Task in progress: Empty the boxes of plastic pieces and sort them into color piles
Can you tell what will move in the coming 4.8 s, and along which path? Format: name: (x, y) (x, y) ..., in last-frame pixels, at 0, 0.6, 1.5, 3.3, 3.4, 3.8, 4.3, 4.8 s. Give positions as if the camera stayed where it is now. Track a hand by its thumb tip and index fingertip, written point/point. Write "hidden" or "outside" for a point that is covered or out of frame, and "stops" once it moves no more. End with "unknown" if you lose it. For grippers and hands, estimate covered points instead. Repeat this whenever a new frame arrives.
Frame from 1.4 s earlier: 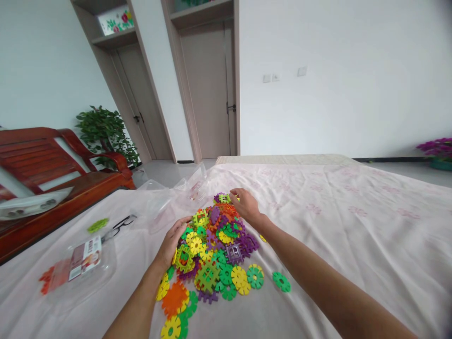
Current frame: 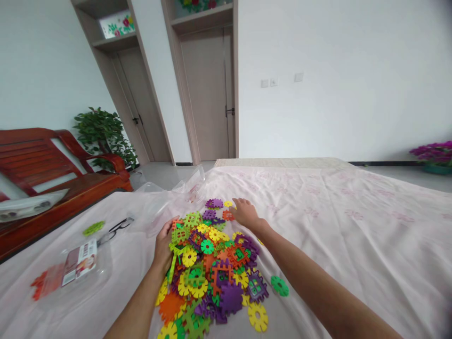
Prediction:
pile of colorful plastic pieces: (208, 268) (208, 271) (209, 267) (210, 277) (211, 278) (207, 276) (210, 266) (212, 276)
right hand: (230, 209)/(231, 203) (214, 242)/(211, 233) (226, 232)/(222, 219) (263, 322)/(247, 247) (251, 313)/(241, 245) (224, 286)/(224, 232) (221, 243)/(222, 213) (249, 313)/(233, 241)

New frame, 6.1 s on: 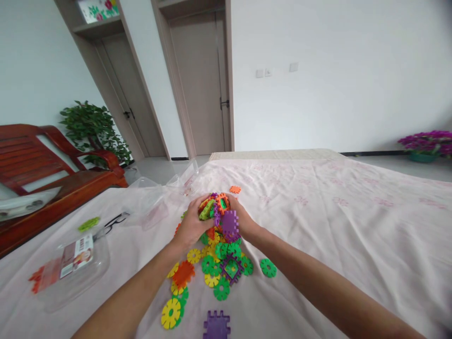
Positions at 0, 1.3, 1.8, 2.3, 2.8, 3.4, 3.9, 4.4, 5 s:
pile of colorful plastic pieces: (214, 235) (218, 229) (214, 228) (214, 228) (217, 234) (217, 230) (217, 227) (215, 224) (220, 223)
left hand: (218, 220)/(211, 197) (216, 264)/(213, 230) (216, 218)/(214, 204) (198, 271)/(203, 256) (214, 275)/(215, 256) (224, 267)/(221, 251) (239, 259)/(232, 242) (202, 219)/(204, 202) (197, 213)/(199, 207)
right hand: (218, 212)/(216, 196) (228, 264)/(225, 246) (219, 226)/(216, 206) (256, 236)/(250, 213) (267, 254)/(258, 249) (255, 262)/(243, 255) (240, 258)/(229, 227) (225, 216)/(218, 193) (216, 331)/(212, 292)

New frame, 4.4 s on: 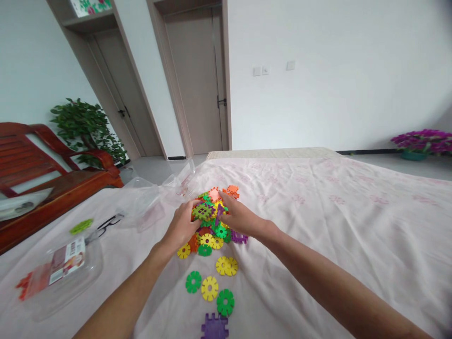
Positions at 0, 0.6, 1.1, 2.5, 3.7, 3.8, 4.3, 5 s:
pile of colorful plastic pieces: (212, 224) (217, 223) (219, 228) (235, 234) (244, 236) (244, 237) (238, 247) (245, 244)
left hand: (199, 220)/(201, 202) (194, 213)/(196, 207) (215, 219)/(213, 213) (221, 198)/(216, 193) (251, 187)/(249, 187) (255, 190)/(255, 191) (250, 209)/(257, 207) (227, 248)/(222, 228)
right hand: (222, 216)/(215, 193) (213, 335)/(210, 294) (236, 224)/(232, 211) (273, 200)/(265, 205) (279, 199)/(271, 199) (279, 199)/(272, 198) (272, 201)/(265, 203) (264, 210)/(261, 217)

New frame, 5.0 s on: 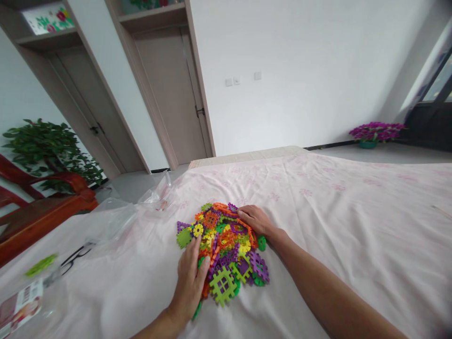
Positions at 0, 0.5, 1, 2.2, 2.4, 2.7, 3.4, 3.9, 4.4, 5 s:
pile of colorful plastic pieces: (223, 249) (234, 247) (238, 247) (234, 255) (238, 257) (235, 257) (224, 253) (217, 237) (216, 235) (215, 233)
left hand: (203, 257)/(199, 238) (202, 212)/(204, 206) (231, 197)/(234, 200) (230, 191)/(234, 191) (246, 200)/(247, 198) (244, 207)/(248, 211) (269, 307)/(277, 268) (246, 251)/(248, 232) (264, 272)/(268, 245) (244, 250)/(245, 233)
right hand: (238, 212)/(238, 219) (251, 201)/(245, 202) (249, 200)/(245, 196) (257, 195)/(249, 195) (261, 195)/(252, 195) (263, 194)/(253, 196) (250, 197)/(247, 205) (247, 196)/(245, 205) (248, 199)/(243, 203) (254, 198)/(246, 198)

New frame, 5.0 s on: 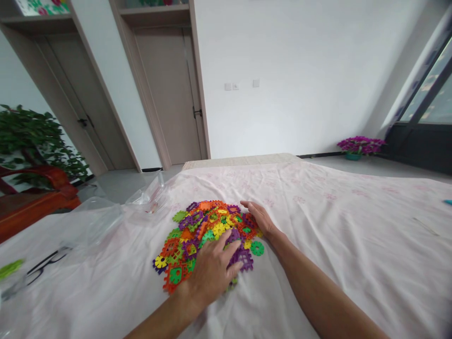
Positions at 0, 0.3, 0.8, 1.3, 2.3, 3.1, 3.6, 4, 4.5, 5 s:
pile of colorful plastic pieces: (208, 240) (212, 246) (213, 248) (213, 248) (211, 249) (208, 251) (207, 248) (208, 240) (213, 241) (207, 239)
left hand: (238, 259)/(240, 240) (191, 217)/(191, 210) (194, 221)/(195, 213) (187, 219)/(189, 214) (194, 222)/(195, 215) unknown
right hand: (250, 204)/(241, 204) (245, 207)/(234, 207) (236, 210)/(227, 207) (233, 216)/(233, 216) (213, 225)/(216, 222) (207, 199)/(205, 205) (228, 292)/(212, 241) (226, 224)/(223, 215) (248, 207)/(242, 209) (241, 214)/(236, 211)

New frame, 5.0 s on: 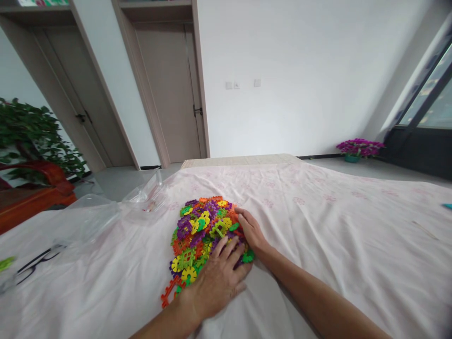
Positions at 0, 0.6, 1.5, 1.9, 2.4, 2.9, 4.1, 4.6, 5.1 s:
solid orange square piece: hidden hidden (261, 206) (276, 202) (278, 205) (278, 205) (288, 202) stops
orange square frame piece: hidden (238, 232) (238, 232) (238, 232) (239, 232) (253, 210) (276, 201) stops
left hand: (246, 288)/(255, 265) (187, 219)/(191, 214) (178, 223)/(181, 219) stops
right hand: (240, 214)/(234, 211) (241, 225)/(235, 215) (264, 211)/(259, 205) (273, 207)/(271, 202) (242, 245)/(233, 224) (256, 208)/(253, 207) (268, 208)/(270, 200) (238, 211)/(238, 207) (238, 210)/(238, 202)

